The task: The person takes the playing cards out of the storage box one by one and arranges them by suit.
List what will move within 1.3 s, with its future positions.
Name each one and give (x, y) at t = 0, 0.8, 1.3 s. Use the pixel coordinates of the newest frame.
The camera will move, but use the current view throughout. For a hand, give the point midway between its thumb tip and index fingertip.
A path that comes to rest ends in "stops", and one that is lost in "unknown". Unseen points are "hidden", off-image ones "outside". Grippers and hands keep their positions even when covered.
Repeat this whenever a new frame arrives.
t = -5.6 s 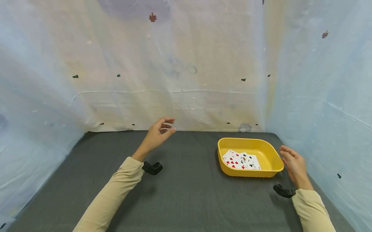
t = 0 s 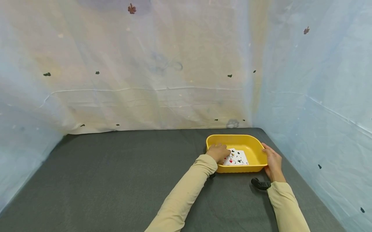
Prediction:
left hand: (223, 161) (226, 154) (226, 154)

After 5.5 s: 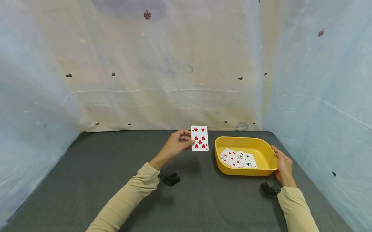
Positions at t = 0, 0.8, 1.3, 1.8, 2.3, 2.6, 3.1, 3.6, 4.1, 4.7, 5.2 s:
seven of hearts playing card: (200, 139) (177, 139) (164, 140) (151, 143) (141, 150) (138, 154) (135, 158) (136, 160) stops
left hand: (192, 140) (168, 140) (155, 142) (141, 145) (131, 151) (129, 156) (126, 159) (127, 162) (126, 162) (129, 155) (143, 149)

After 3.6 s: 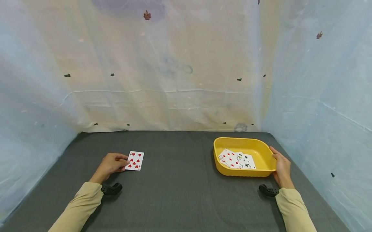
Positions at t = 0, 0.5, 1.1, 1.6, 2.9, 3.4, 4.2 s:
left hand: (125, 162) (124, 162) (128, 155) (142, 149) (182, 150) (200, 151) (215, 150)

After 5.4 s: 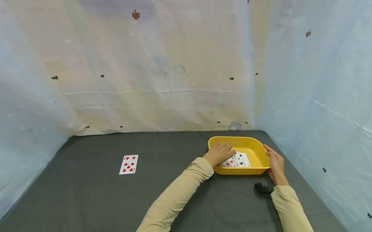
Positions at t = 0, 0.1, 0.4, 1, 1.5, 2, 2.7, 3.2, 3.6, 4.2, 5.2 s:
five of diamonds playing card: (227, 159) (227, 159) (227, 159) (227, 159) (228, 159) (226, 159) (227, 158) (227, 159) (232, 158) (235, 155) (228, 145)

